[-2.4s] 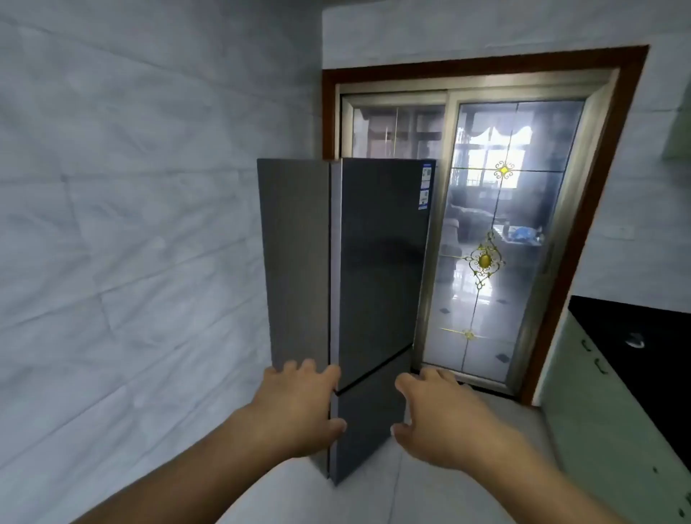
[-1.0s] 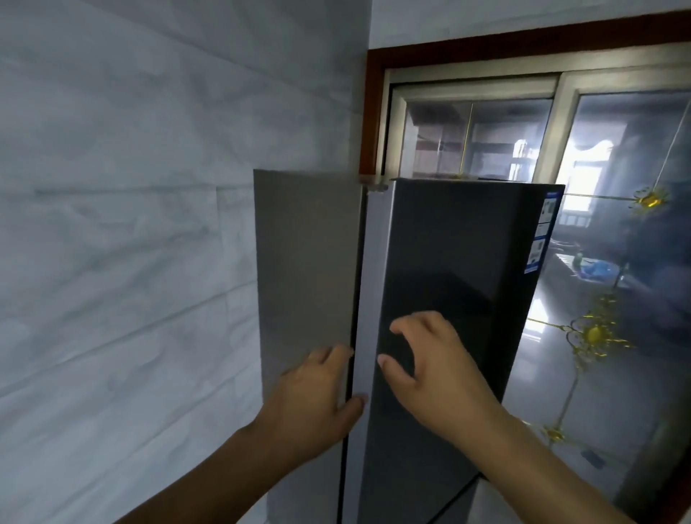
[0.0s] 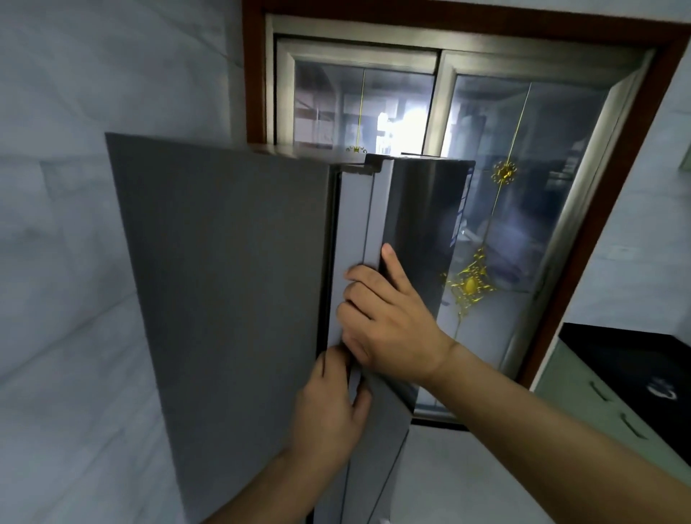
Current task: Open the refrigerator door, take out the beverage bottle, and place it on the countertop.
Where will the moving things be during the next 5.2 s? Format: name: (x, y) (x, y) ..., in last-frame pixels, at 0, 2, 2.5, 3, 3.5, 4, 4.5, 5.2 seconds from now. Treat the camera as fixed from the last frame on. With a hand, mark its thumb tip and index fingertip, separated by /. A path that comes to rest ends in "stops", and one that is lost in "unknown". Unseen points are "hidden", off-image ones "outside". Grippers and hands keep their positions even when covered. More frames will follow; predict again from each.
dark gray refrigerator door: (410, 276) (584, 332) (469, 278) stops
blue-labeled plastic beverage bottle: hidden (334, 265) (334, 265) (334, 265) (335, 263) (325, 266) (322, 281) (407, 335)
light blue bottle cap: hidden (338, 228) (338, 228) (338, 228) (338, 227) (326, 230) (326, 240) (417, 266)
left hand: (365, 385)/(354, 362) (384, 353)/(377, 338) (352, 477)/(352, 449) (344, 394)/(337, 370) (326, 285)/(326, 249) (326, 288)/(329, 247) (333, 284)/(335, 246) (342, 289)/(325, 255)
right hand: (349, 305)/(354, 309) (550, 310)/(565, 291) (462, 275)/(472, 252) (422, 286)/(422, 278) (342, 263)/(351, 249) (324, 270)/(335, 256) (327, 285)/(336, 265) (417, 344)/(421, 305)

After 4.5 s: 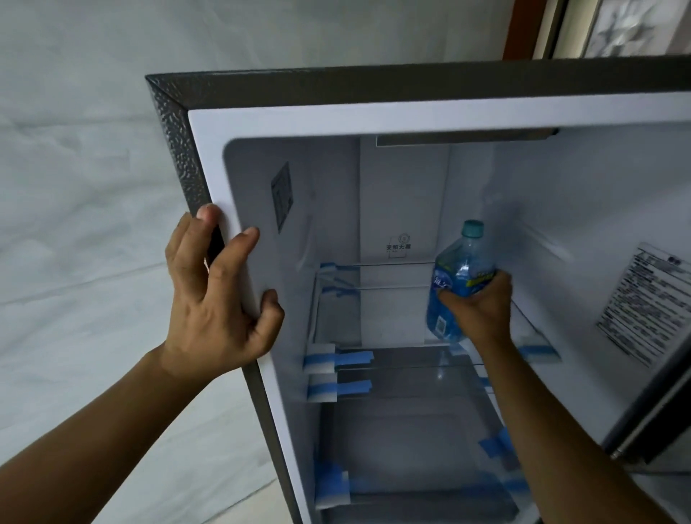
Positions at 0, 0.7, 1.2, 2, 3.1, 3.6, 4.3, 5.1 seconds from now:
blue-labeled plastic beverage bottle: (459, 286) (374, 440) hidden hidden hidden hidden hidden hidden
light blue bottle cap: (473, 229) (381, 324) hidden hidden hidden hidden hidden hidden
right hand: (437, 293)/(479, 271) (305, 460)/(379, 407) unknown

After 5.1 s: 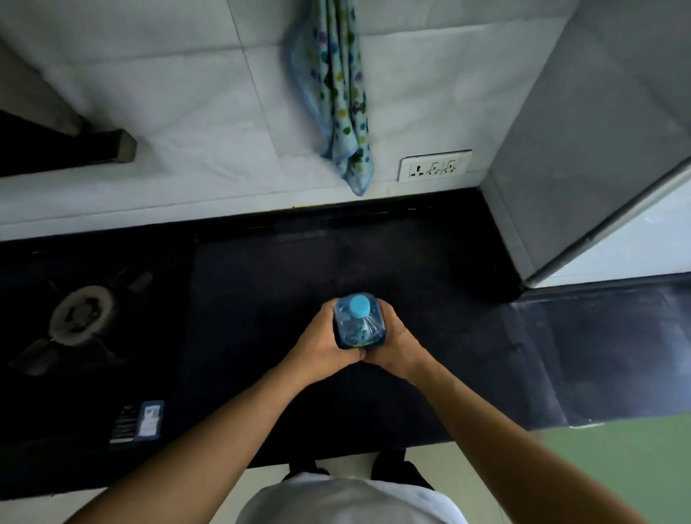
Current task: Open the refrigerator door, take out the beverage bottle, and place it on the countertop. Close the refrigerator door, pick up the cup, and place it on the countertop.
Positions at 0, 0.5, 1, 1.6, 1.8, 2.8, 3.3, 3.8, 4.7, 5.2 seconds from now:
left hand: (367, 355)/(351, 303) (343, 356)/(336, 315) (342, 389)/(324, 345) (378, 467)/(337, 410) outside/(208, 477) unknown
right hand: (357, 359)/(367, 302) (361, 364)/(377, 337) (396, 408)/(417, 380) (431, 484)/(441, 434) outside/(346, 475) outside unknown

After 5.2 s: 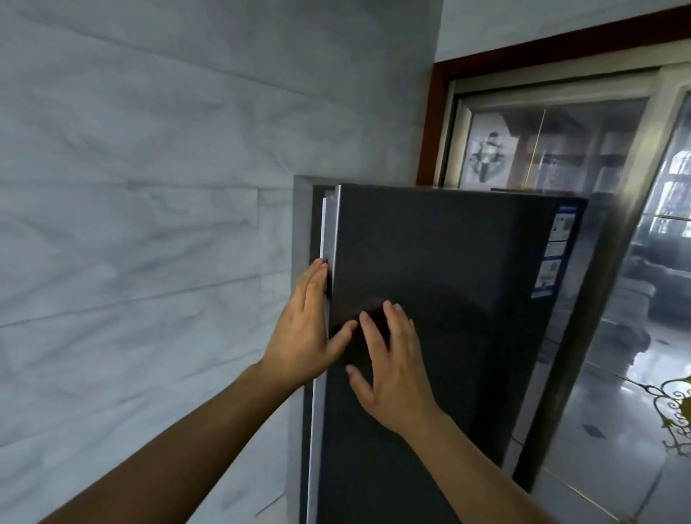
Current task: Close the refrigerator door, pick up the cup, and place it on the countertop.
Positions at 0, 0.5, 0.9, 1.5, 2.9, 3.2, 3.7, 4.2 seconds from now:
dark gray refrigerator door: (437, 357) (431, 314) (421, 327) (421, 327) hidden hidden hidden hidden
left hand: (357, 319)/(325, 262) (338, 294)/(316, 257) (332, 304)/(315, 266) outside unknown
right hand: (351, 366)/(365, 313) (338, 333)/(342, 300) (343, 335)/(346, 304) outside unknown

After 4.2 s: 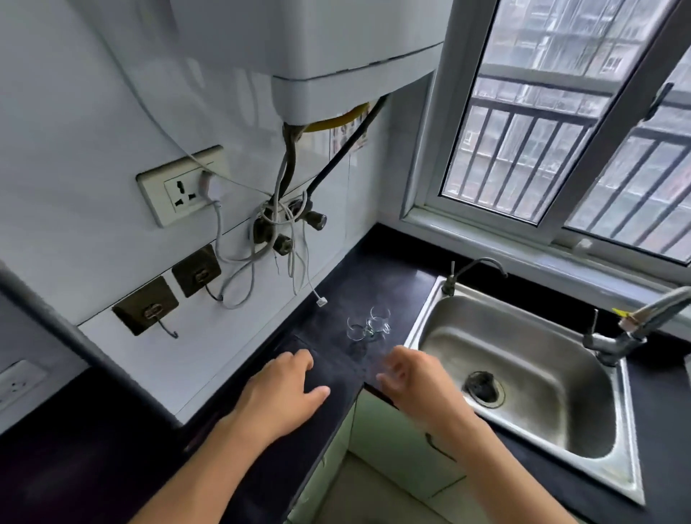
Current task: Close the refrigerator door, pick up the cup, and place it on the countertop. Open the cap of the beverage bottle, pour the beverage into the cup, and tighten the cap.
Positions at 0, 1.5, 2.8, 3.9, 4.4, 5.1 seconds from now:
small clear glass cup with handle: (357, 328) (353, 328) outside outside outside outside
left hand: (329, 384)/(311, 362) (357, 340)/(348, 327) outside outside outside outside
right hand: (380, 376)/(390, 374) (373, 335)/(376, 338) outside outside outside outside

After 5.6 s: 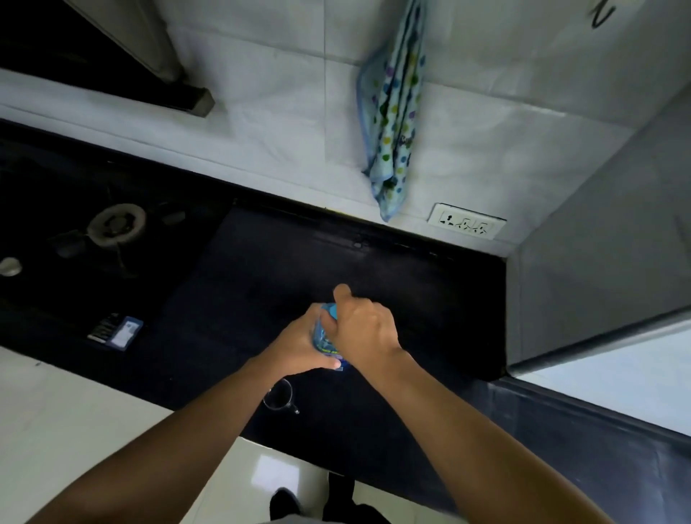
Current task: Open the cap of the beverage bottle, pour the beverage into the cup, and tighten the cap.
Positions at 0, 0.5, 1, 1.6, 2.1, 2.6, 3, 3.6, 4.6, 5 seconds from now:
blue-labeled plastic beverage bottle: (327, 338) (320, 334) (219, 358) (160, 365) (163, 376) (172, 378) (184, 381) (197, 374) (217, 379) (217, 381)
light blue bottle cap: (334, 311) (359, 283) (195, 283) (140, 304) (160, 336) (172, 351) (188, 360) (264, 381) (277, 421) (279, 426)
left hand: (343, 368)/(338, 310) (333, 374)/(314, 297) (230, 391)/(210, 318) (144, 401)/(165, 330) (139, 417)/(166, 343) (151, 417)/(173, 351) (162, 419)/(186, 356) (171, 411)/(200, 353) (195, 410)/(219, 361) (194, 415)/(217, 365)
right hand: (324, 305)/(344, 291) (329, 273)/(360, 284) (194, 269)/(241, 285) (168, 291)/(179, 311) (192, 315)/(205, 346) (197, 344)/(213, 346) (218, 334)/(238, 367) (280, 374)/(281, 377) (287, 414)/(296, 420) (288, 419)/(297, 426)

